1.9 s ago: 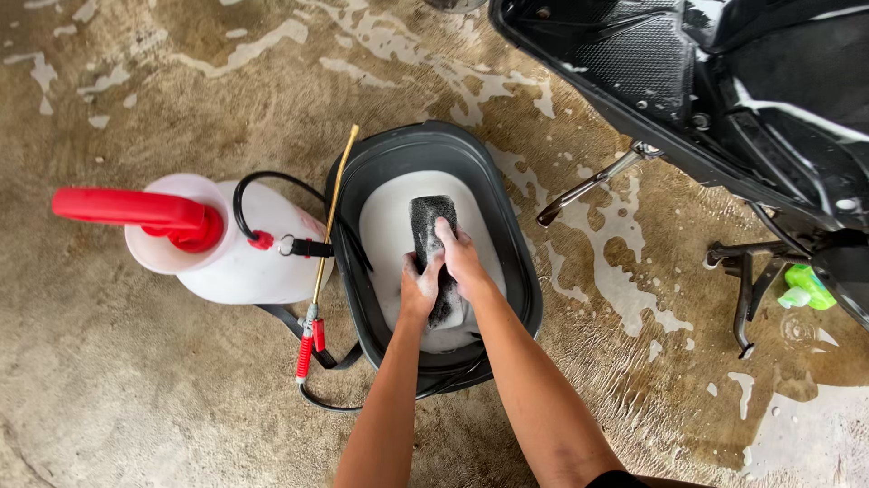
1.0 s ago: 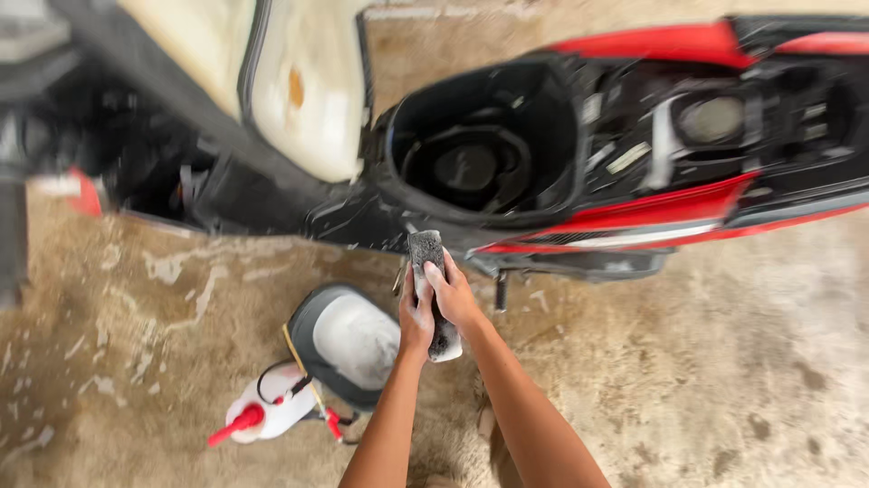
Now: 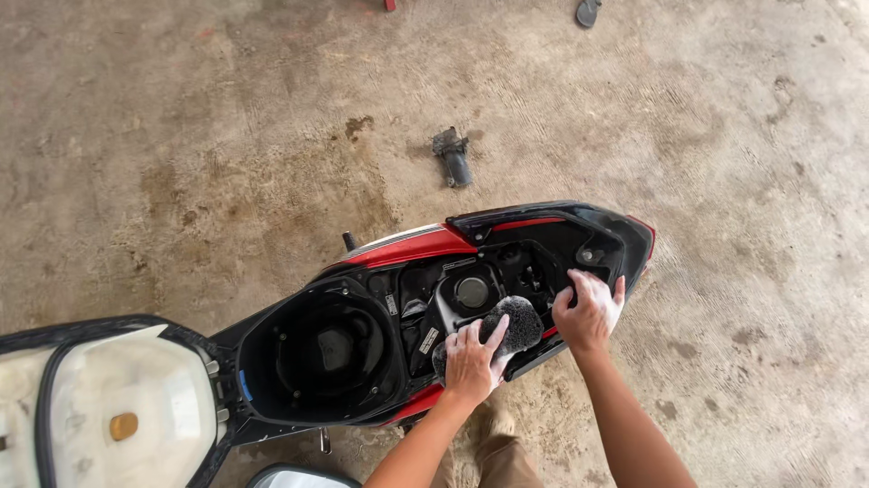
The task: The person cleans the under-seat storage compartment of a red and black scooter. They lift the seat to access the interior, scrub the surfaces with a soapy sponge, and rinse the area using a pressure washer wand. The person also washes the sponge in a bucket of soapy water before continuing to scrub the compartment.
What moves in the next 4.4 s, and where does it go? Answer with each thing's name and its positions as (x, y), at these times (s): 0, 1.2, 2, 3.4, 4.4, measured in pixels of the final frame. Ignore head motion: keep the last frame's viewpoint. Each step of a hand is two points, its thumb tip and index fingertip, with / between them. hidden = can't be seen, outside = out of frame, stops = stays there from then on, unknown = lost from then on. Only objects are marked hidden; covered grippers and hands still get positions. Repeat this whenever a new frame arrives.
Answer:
dark gray soapy sponge: (489, 339) (497, 259) (499, 275) (494, 249) (548, 243)
left hand: (507, 357)/(506, 314) (510, 259)/(499, 239) (497, 283)/(500, 262) (517, 247)/(512, 230) (548, 244)/(541, 231)
right hand: (568, 287)/(568, 270) (570, 296)/(568, 281) (569, 295)/(567, 290) (568, 296)/(565, 293) (565, 301)/(586, 278)

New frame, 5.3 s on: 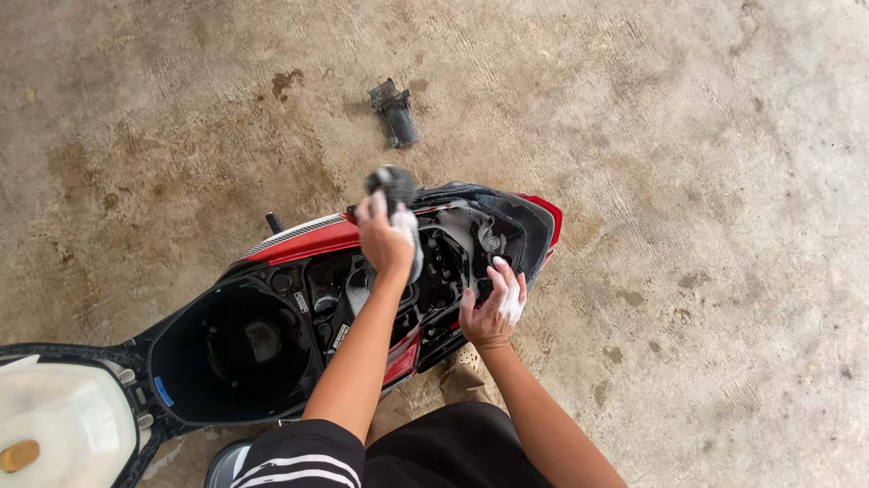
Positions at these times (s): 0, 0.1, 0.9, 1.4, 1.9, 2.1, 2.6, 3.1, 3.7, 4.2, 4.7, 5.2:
dark gray soapy sponge: (392, 220) (491, 219) (482, 280) (411, 350) (468, 320) (417, 355) (499, 311) (436, 343) (507, 304) (485, 296) (449, 344) (533, 302)
left hand: (410, 208)/(395, 197) (496, 218)/(495, 193) (500, 284)/(488, 268) (432, 353)/(422, 336) (486, 331)/(488, 314) (440, 353)/(437, 341) (531, 305)/(510, 284) (446, 335)/(429, 334) (530, 273)/(515, 260) (520, 272)/(501, 263) (429, 344)/(413, 354) (501, 307)/(507, 291)
right hand: (471, 290)/(492, 268) (470, 295)/(491, 272) (542, 247)/(544, 229) (543, 254)/(555, 237) (520, 294)/(519, 277) (512, 305)/(534, 284) (533, 252)/(531, 244) (530, 242)/(533, 235) (543, 233)/(542, 232) stops

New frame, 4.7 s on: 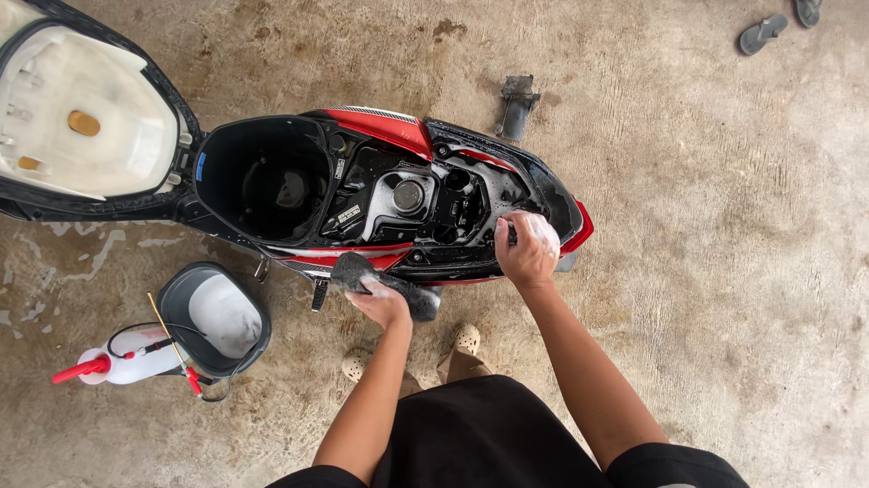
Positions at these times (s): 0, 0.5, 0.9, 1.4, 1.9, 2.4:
dark gray soapy sponge: (384, 286) (476, 302) (417, 288) (482, 283) (345, 274) (354, 247)
left hand: (367, 271)/(352, 276) (446, 286)/(461, 282) (394, 288)/(418, 274) (443, 286)/(460, 284) (351, 250)/(338, 246) (372, 237)/(361, 220)
right hand: (501, 220)/(504, 223) (504, 225)/(508, 227) (507, 222)/(507, 225) (518, 226)/(518, 224) (469, 234)/(478, 226) (400, 203)/(411, 170)

